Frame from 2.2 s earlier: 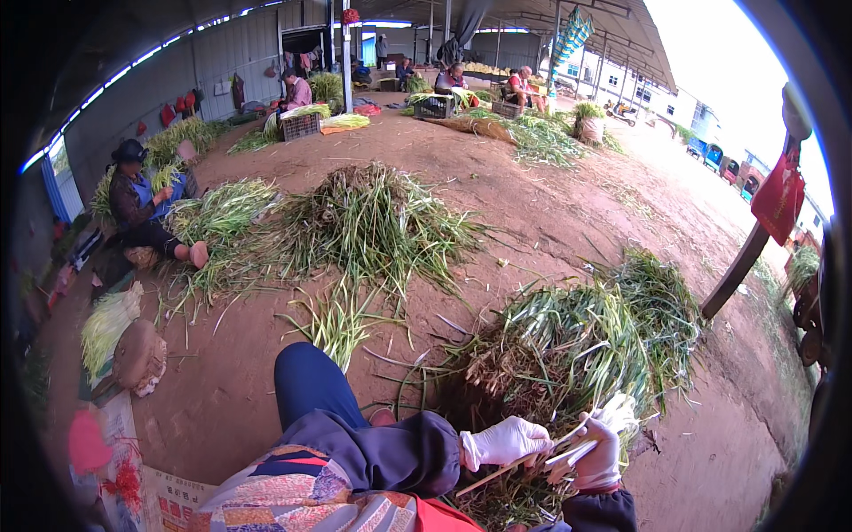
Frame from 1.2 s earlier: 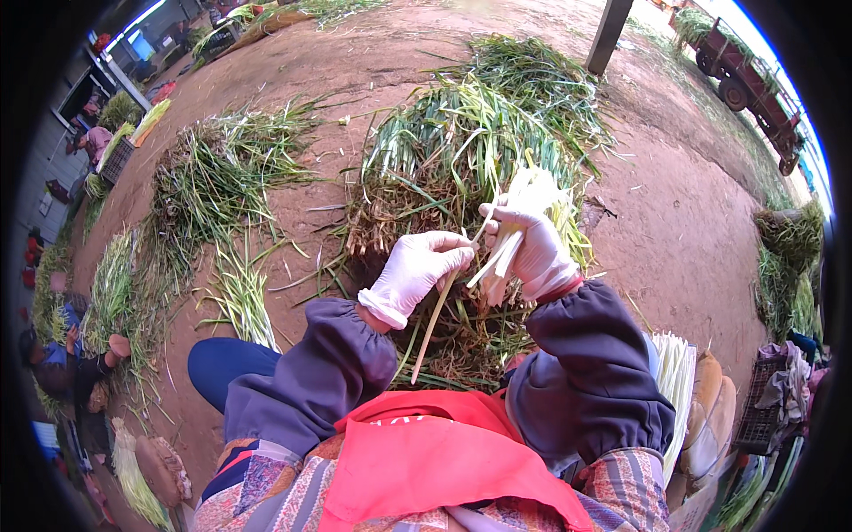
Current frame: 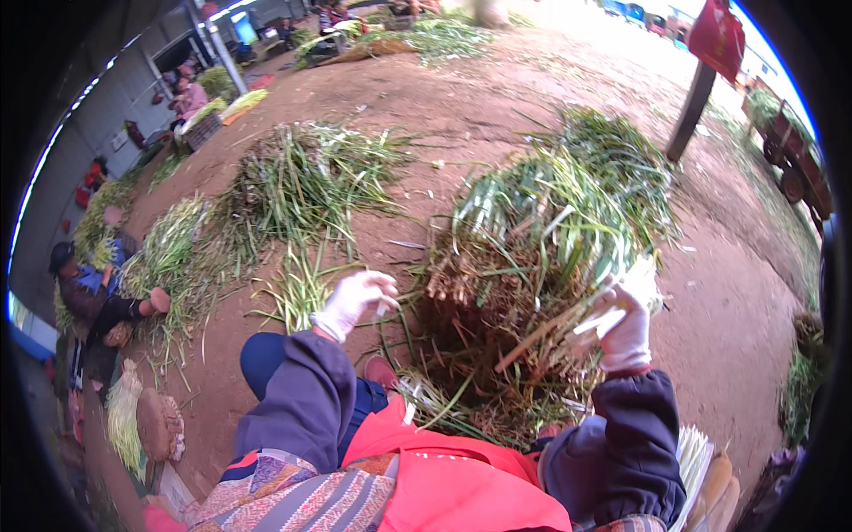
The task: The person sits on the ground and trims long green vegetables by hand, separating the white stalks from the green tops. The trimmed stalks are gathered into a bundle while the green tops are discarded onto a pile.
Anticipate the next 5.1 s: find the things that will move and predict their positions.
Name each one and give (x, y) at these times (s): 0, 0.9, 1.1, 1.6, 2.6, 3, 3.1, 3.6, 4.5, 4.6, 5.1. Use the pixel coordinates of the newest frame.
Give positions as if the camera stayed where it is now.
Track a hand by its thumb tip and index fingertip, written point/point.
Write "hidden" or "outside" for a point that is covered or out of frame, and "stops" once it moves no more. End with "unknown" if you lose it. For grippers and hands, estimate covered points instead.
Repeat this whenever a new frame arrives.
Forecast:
bundle of trimmed white stalks: (626, 295) (584, 312) (585, 310) (593, 317) (586, 335) (679, 316) (699, 316) (702, 329) (707, 328) (706, 327) (702, 319)
thin pale vegetable stalk: (566, 317) (280, 239) hidden hidden hidden hidden hidden hidden hidden hidden hidden
handful of leafy green stalks: hidden hidden hidden hidden hidden hidden hidden (586, 265) (590, 230) (575, 178) (520, 229)
left hand: (382, 289)/(390, 282) (269, 296)/(270, 295) (283, 264)/(281, 230) unknown
right hand: (616, 287)/(615, 278) (572, 310)/(568, 302) (572, 306)/(569, 298) (586, 309)/(571, 303) (575, 339)/(563, 333) (678, 305)/(671, 290) (712, 292)/(704, 279) (734, 304)/(731, 311) (735, 312)/(731, 317) (737, 311)/(732, 318) (734, 297)/(731, 304)

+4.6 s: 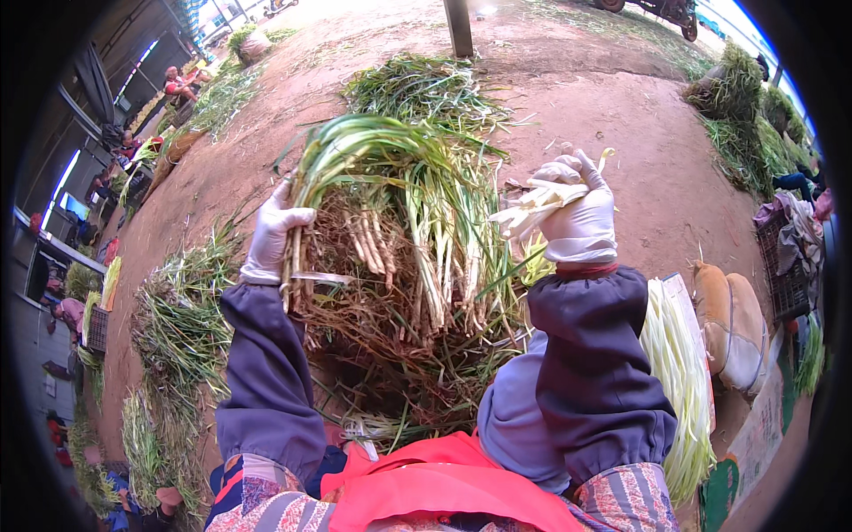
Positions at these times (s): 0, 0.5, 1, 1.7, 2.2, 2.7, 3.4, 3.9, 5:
bundle of trimmed white stalks: (552, 198) (534, 198) (483, 222) (397, 291) (393, 290) (406, 267) (422, 277) (414, 284) (494, 162)
handful of leafy green stalks: (309, 180) (293, 264) stops
long green vegetable stalk: hidden hidden (258, 239) (361, 304) (358, 313) (373, 296) (290, 306) (272, 307) (498, 68)
left hand: (308, 213)/(307, 183) (284, 279)/(283, 270) (267, 259)/(265, 252) (350, 316)/(355, 308) (345, 328)/(347, 326) (383, 450)/(381, 448) (278, 287)/(293, 284) (258, 298)/(269, 295) (331, 280)/(330, 279)
right hand: (579, 152)/(578, 164) (556, 145)/(557, 155) (493, 158)/(477, 159) (374, 319)/(374, 318) (369, 322)/(367, 325) (379, 294)/(379, 292) (403, 301)/(402, 291) (401, 303)/(401, 307) (508, 115)/(490, 91)

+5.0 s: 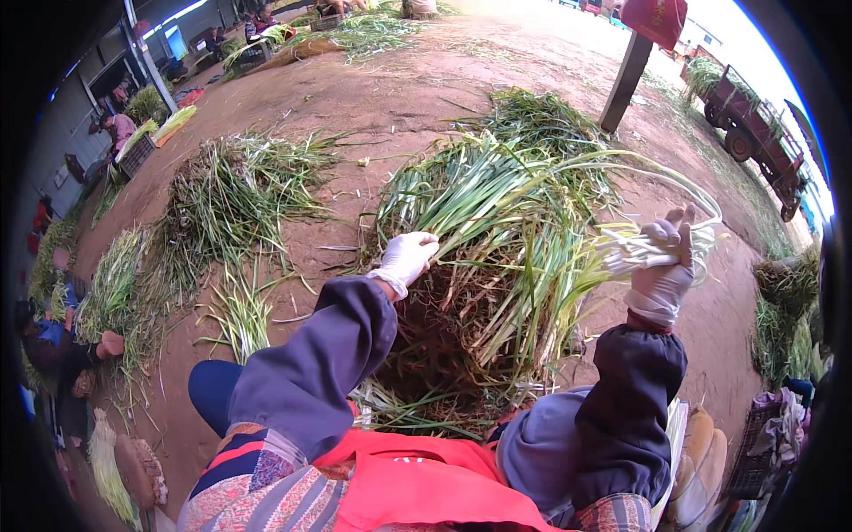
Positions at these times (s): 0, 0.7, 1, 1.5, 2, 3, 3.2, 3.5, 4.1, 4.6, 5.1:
bundle of trimmed white stalks: (652, 249) (542, 275) (513, 291) (526, 285) (503, 295) (485, 303) (484, 302) (493, 291) (576, 239) (499, 289) (515, 299)
long green vegetable stalk: (450, 237) (457, 248) (473, 302) (456, 281) (458, 298) (453, 295) (456, 292) (461, 312) (519, 252) (384, 250) (138, 225)
left hand: (439, 249)/(435, 247) (451, 271)/(447, 257) (464, 325)/(461, 317) (462, 291)/(463, 290) (452, 306)/(452, 304) (449, 291)/(448, 292) (448, 298)/(449, 297) (441, 330)/(445, 324) (364, 378)/(362, 376) (340, 283)/(354, 283) (133, 265)/(144, 254)
right hand: (682, 226)/(676, 201) (533, 260)/(524, 259) (483, 297)/(482, 297) (494, 282)/(493, 284) (472, 300)/(471, 303) (456, 321)/(457, 315) (452, 322)/(449, 315) (469, 308)/(466, 296) (557, 237)/(549, 223) (471, 304)/(464, 289) (501, 298)/(498, 290)

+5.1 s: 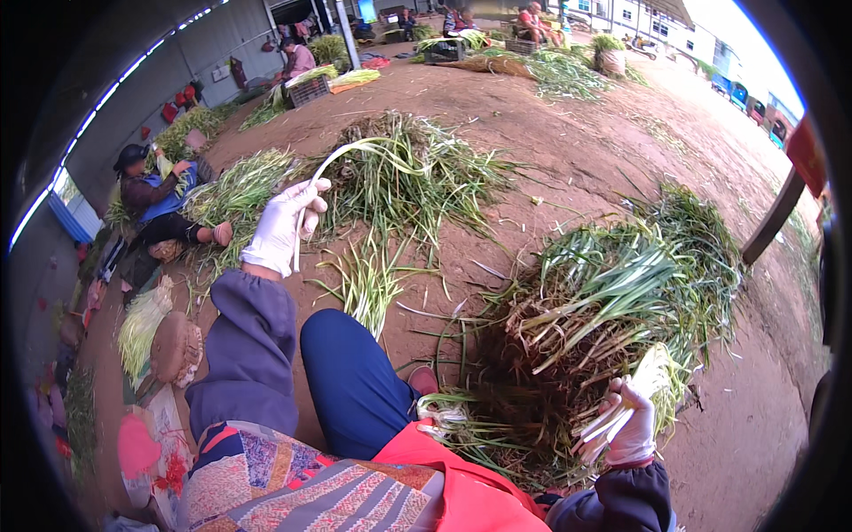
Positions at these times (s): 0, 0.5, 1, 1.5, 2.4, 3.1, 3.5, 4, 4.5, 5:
bundle of trimmed white stalks: (636, 392) (632, 385) (606, 390) (595, 392) (597, 387) (614, 375) stops
long green vegetable stalk: (333, 156) (332, 180) hidden hidden hidden hidden hidden hidden hidden hidden
left hand: (311, 188)/(325, 185) (330, 192)/(339, 190) (595, 383)/(596, 370) (556, 406)/(562, 391) (560, 425)/(563, 407) (566, 460)/(578, 436) (564, 466)/(579, 440) (562, 471)/(582, 443) (556, 452)/(574, 424) (564, 435)/(579, 406)
right hand: (627, 386)/(626, 379) (621, 381)/(617, 371) (583, 397)/(575, 378) (574, 397)/(557, 388) (584, 375)/(578, 383) (606, 368)/(588, 361) (605, 368)/(595, 370) (606, 368)/(600, 368) (601, 371)/(592, 369) (615, 361)/(601, 352)

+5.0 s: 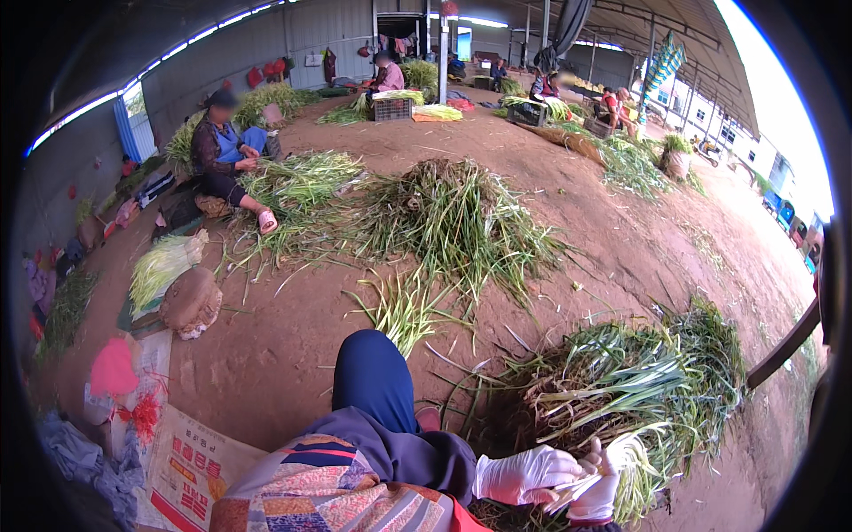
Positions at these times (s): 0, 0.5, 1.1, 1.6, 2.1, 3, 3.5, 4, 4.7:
bundle of trimmed white stalks: (608, 459) (676, 478) (633, 469) (616, 472) (608, 465) (621, 456) (599, 461) stops
long green vegetable stalk: hidden (603, 396) (603, 423) (585, 462) (584, 451) (589, 451) (567, 449) (575, 447) (573, 456)
left hand: (557, 497)/(576, 477) (594, 390)/(596, 383) (578, 441)/(581, 430) (593, 447)/(588, 447) (588, 435)/(586, 439) (573, 434)/(572, 425) (615, 430)/(608, 424) (623, 423)/(617, 425) (579, 446)/(567, 451)
right hand: (611, 448)/(601, 437) (709, 464)/(707, 455) (625, 455)/(625, 452) (596, 461)/(593, 456) (580, 460)/(582, 460) (595, 453)/(596, 450) (561, 464)/(557, 462) (562, 465)/(561, 463) (571, 466)/(569, 460)

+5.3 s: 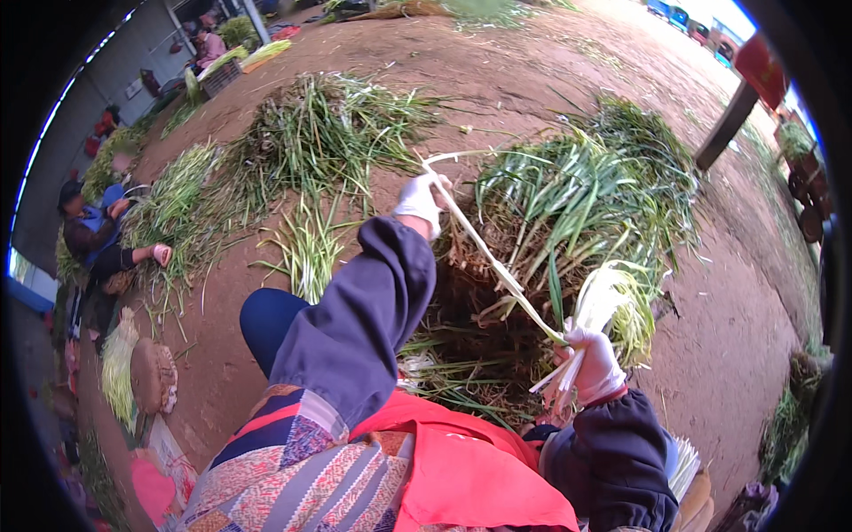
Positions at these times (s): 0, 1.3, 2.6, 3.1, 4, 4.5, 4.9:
bundle of trimmed white stalks: (592, 317) (603, 294) (583, 283) (570, 278) (601, 274) (610, 273) (584, 283)
long green vegetable stalk: (459, 215) (623, 233) hidden hidden hidden hidden hidden
few leafy green stalks with roots: hidden hidden (552, 278) (536, 265) (554, 289) (560, 292) (558, 277)
left hand: (440, 175)/(448, 183) (525, 306)/(535, 299) (521, 324)/(523, 318) (539, 255)/(534, 256) (484, 330)/(485, 322) (472, 335)/(472, 338) (533, 278)/(532, 274)
right hand: (569, 338)/(567, 330) (603, 273)/(593, 251) (560, 276)/(560, 275) (538, 284)/(536, 282) (584, 263)/(582, 247) (605, 259)/(597, 260) (563, 287)/(560, 259)

